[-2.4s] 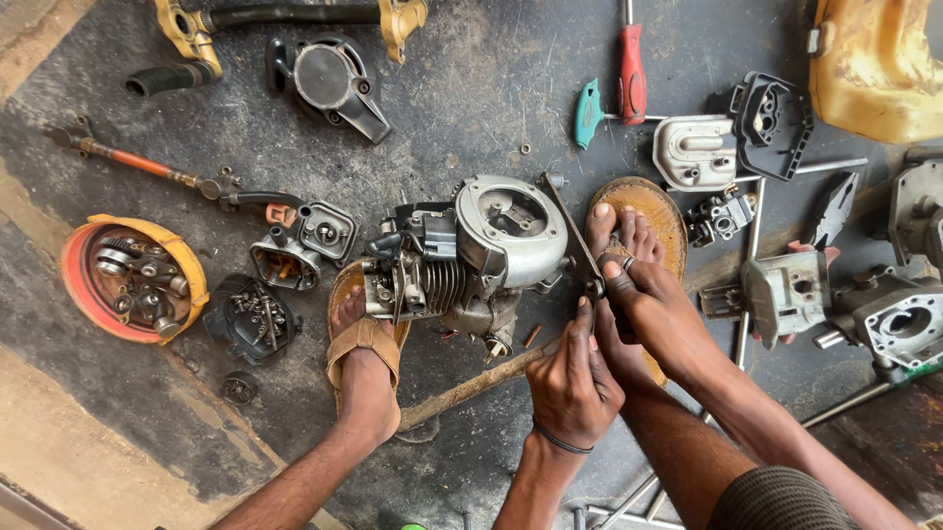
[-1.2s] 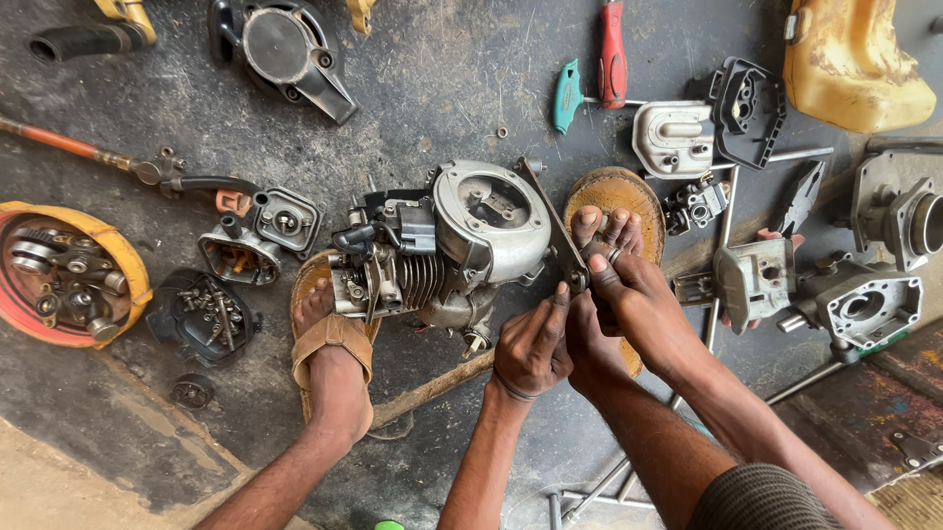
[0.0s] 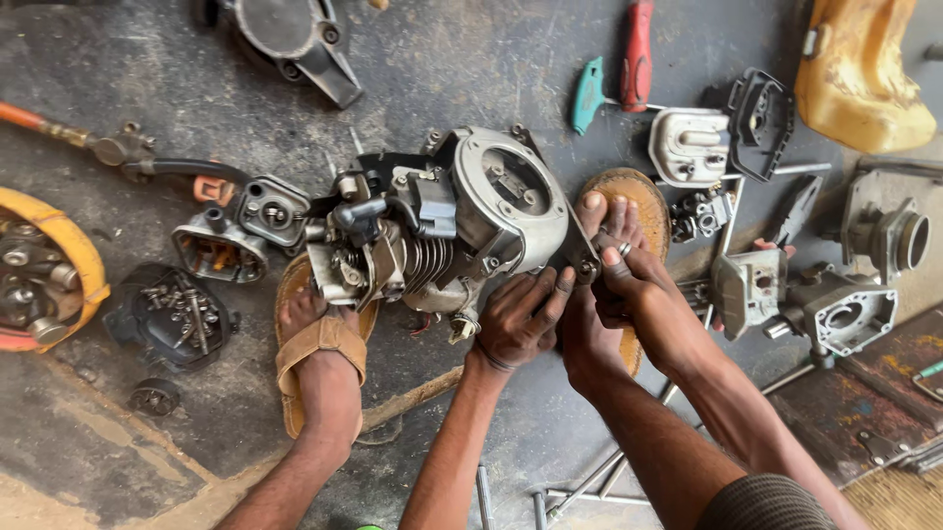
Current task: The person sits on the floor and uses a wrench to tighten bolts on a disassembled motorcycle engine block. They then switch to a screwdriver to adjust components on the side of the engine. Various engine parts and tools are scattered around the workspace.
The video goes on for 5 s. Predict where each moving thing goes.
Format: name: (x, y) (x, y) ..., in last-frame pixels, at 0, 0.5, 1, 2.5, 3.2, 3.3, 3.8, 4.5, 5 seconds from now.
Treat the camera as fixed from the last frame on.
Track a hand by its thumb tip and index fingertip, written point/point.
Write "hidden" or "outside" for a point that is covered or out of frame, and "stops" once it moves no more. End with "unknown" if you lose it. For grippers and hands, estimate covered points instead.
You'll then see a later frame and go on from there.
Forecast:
small metal engine block: (449, 228) (431, 213) (422, 217) (436, 205) (411, 216) (408, 214) (396, 216) (402, 209) (412, 181)
small open-ended wrench: hidden hidden hidden (665, 252) (644, 235) (677, 259) (633, 249) (607, 365) (589, 441)
left hand: (567, 306)/(571, 271) (546, 298)/(550, 261) (542, 312)/(543, 274) (629, 279)/(607, 282) (571, 90)/(545, 121) (567, 91)/(543, 118) (551, 85)/(533, 114) (535, 55)/(521, 112) (527, 42)/(524, 75)
right hand: (607, 248)/(609, 282) (608, 245)/(591, 234) (623, 265)/(603, 258) (684, 313)/(685, 280) (701, 311)/(685, 311) (724, 323)/(701, 328) (704, 316)/(687, 328) (638, 245)/(657, 207) (601, 274)/(643, 224)

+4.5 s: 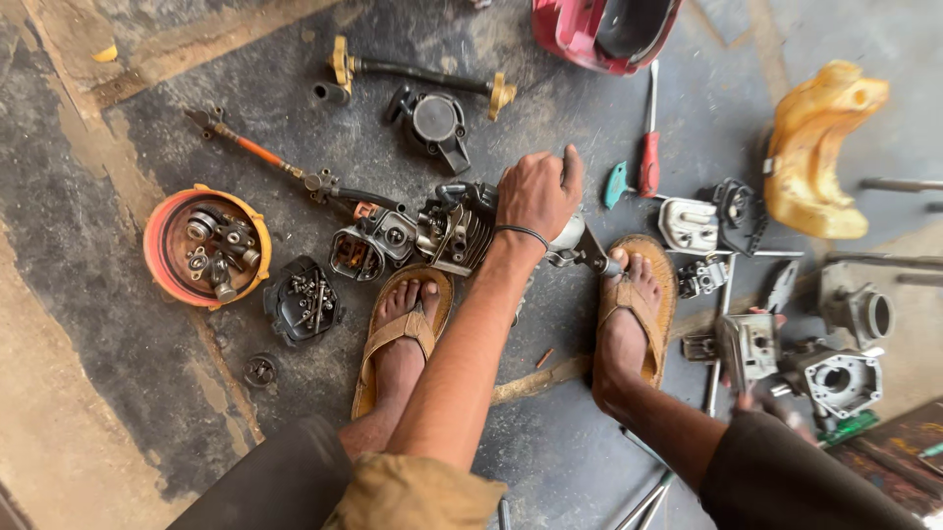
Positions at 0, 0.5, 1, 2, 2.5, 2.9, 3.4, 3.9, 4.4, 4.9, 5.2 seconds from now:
small metal engine block: (474, 233) (475, 228) (487, 213) (506, 240) (507, 226) (503, 220) (498, 212) (500, 211) (504, 218) (519, 223) (521, 213)
small open-ended wrench: (608, 410) (592, 486) (579, 483) (611, 436) (611, 436) (611, 436) (611, 436) hidden hidden hidden hidden
red-handled screwdriver: (651, 137) (651, 137) (651, 137) (651, 137) (696, 99) (696, 287) (656, 273) (650, 269) (657, 275) (665, 278) (683, 269)
left hand: (572, 146)/(558, 184) (565, 147)/(557, 173) (572, 195)/(557, 179) (612, 250)/(606, 229) (614, 222)/(611, 210) (609, 200)/(613, 194) (603, 195)/(610, 181) (609, 194)/(613, 179) (615, 197)/(616, 169) (630, 182)/(626, 165) (640, 171)/(634, 155)
right hand: (631, 279)/(643, 263) (607, 290)/(634, 268) (621, 286)/(629, 270) (617, 278)/(623, 255) (593, 269)/(600, 240) (611, 288)/(596, 245) (687, 328)/(637, 276) (665, 322)/(620, 275) (671, 327)/(637, 292) (675, 325)/(650, 297) (695, 319)/(672, 293)

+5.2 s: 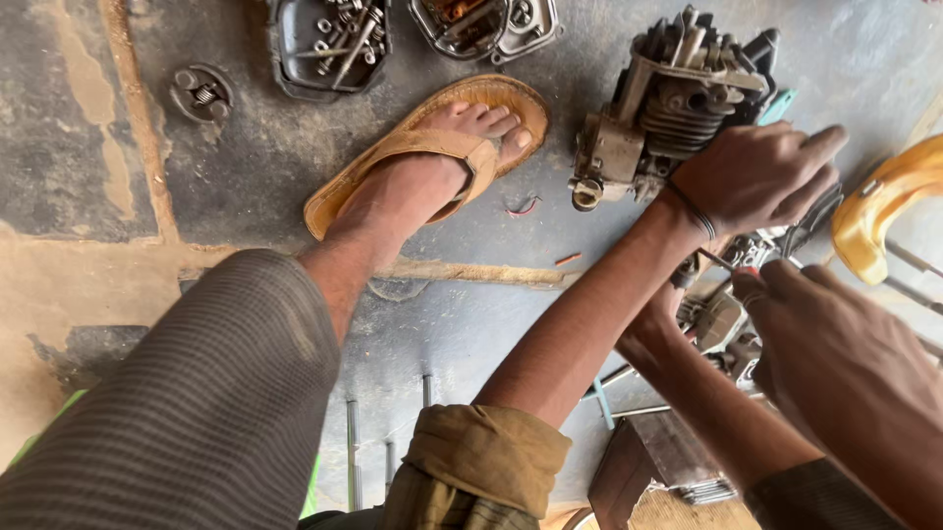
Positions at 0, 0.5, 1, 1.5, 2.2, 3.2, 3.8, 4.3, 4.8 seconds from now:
red-handled screwdriver: (734, 269) (726, 266) (721, 251) (736, 265) (745, 256) (738, 262) (726, 256) (729, 255) (728, 267)
left hand: (846, 165)/(838, 140) (847, 168)/(838, 143) (859, 160)/(857, 132) (887, 174)/(869, 142) (863, 169)/(850, 144) (853, 164)/(836, 150) (846, 167)/(825, 154) stops
right hand: (774, 338)/(759, 300) (765, 338)/(753, 300) (771, 335)/(746, 303) (767, 332)/(748, 308) (792, 318)/(761, 274) (781, 307)/(747, 269) (614, 253)/(595, 249) (649, 244)/(609, 254) (642, 238)/(610, 254)

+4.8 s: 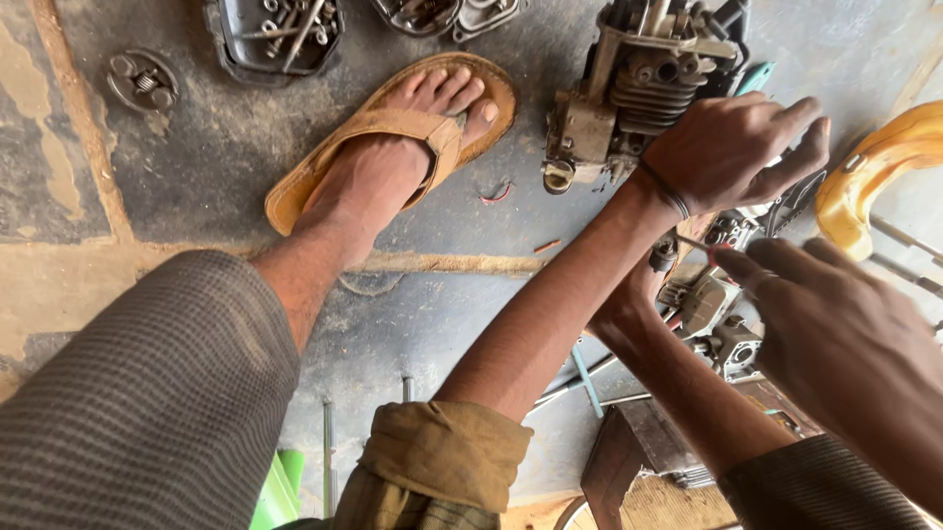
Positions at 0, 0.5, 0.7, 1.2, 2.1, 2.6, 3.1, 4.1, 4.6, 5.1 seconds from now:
small metal engine block: (645, 96) (644, 98) (633, 101) (635, 107) (643, 100) (668, 91) (679, 98) (684, 84) (679, 88) (678, 88)
red-handled screwdriver: (707, 250) (715, 244) (700, 237) (698, 246) (708, 239) (731, 236) (747, 232) (749, 221) (756, 246) (742, 239)
left hand: (818, 140)/(802, 125) (815, 134)/(799, 124) (812, 135)/(798, 122) (813, 141)/(800, 128) (826, 140)/(805, 121) (874, 105)/(838, 104) (890, 108)/(847, 105) (902, 86)/(867, 81) (885, 89)/(844, 100) (896, 89)/(849, 99)
right hand: (621, 223)/(589, 241) (629, 221)/(594, 239) (629, 225)/(595, 241) (628, 223)/(595, 239) (618, 227)/(590, 241) (574, 258)/(574, 261) (574, 262)/(571, 268) (570, 267)/(568, 272) stops

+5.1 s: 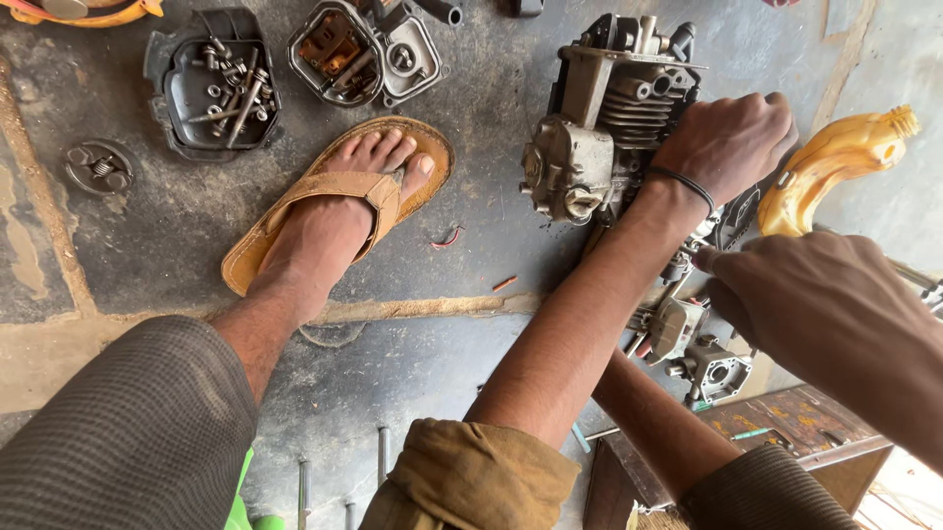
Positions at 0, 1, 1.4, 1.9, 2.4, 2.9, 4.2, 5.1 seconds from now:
small metal engine block: (616, 127) (618, 117) (618, 118) (625, 117) (612, 135) (613, 125) (599, 128) (590, 133)
red-handled screwdriver: (695, 258) (767, 247) (732, 251) (702, 242) (700, 258) (684, 249) (664, 242) (674, 247)
left hand: (803, 115)/(766, 125) (786, 123)/(755, 127) (786, 119)/(780, 89) (802, 121)/(774, 126) (795, 130)/(761, 135) (798, 126)/(757, 132) (774, 129)/(730, 143) (764, 130)/(724, 142)
right hand: (538, 304)/(536, 307) (537, 311)/(535, 311) (536, 311)/(535, 312) (532, 311)/(531, 311) (529, 310)/(528, 309) (522, 311)/(521, 309) (693, 285)/(687, 284) (707, 294)/(687, 263)

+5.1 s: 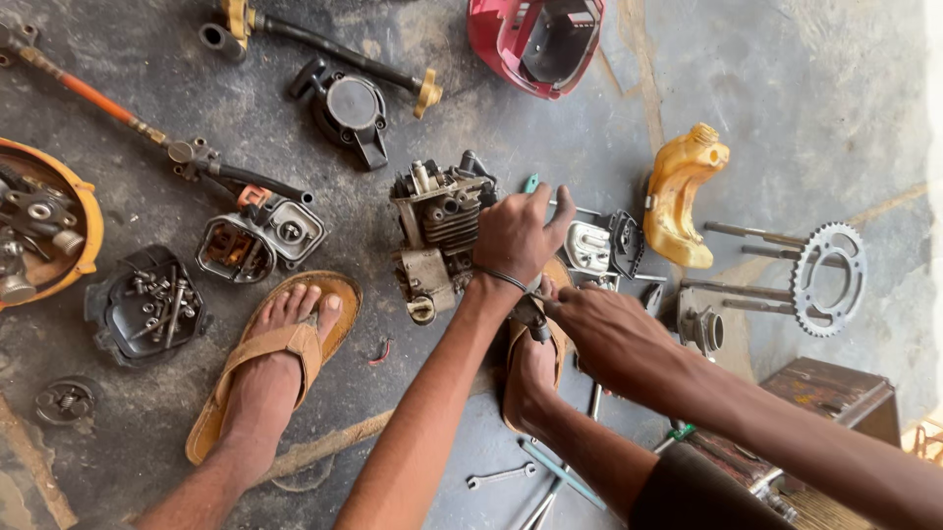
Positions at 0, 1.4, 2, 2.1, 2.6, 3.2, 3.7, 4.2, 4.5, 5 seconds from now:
small metal engine block: (446, 236) (450, 234) (429, 234) (420, 238) (410, 235) (435, 234) (437, 231) (438, 227) stops
red-handled screwdriver: (542, 299) (546, 299) (564, 303) (567, 304) (585, 308) (614, 314) (587, 308) (618, 314) (614, 289) (605, 309)
left hand: (568, 187)/(551, 203) (566, 187)/(551, 204) (545, 189)/(526, 203) (537, 193)/(518, 207) (517, 200)/(504, 216) (532, 212)/(520, 233) (534, 211)/(521, 233) (535, 207)/(524, 229) stops
right hand: (583, 327)/(557, 308) (598, 329)/(556, 303) (555, 323)/(531, 315) (548, 325)/(531, 317) (637, 324)/(594, 305) (636, 328)/(617, 318) (608, 324)/(597, 302) (635, 326)/(625, 311) (622, 320)/(624, 294) (615, 344)/(613, 318)

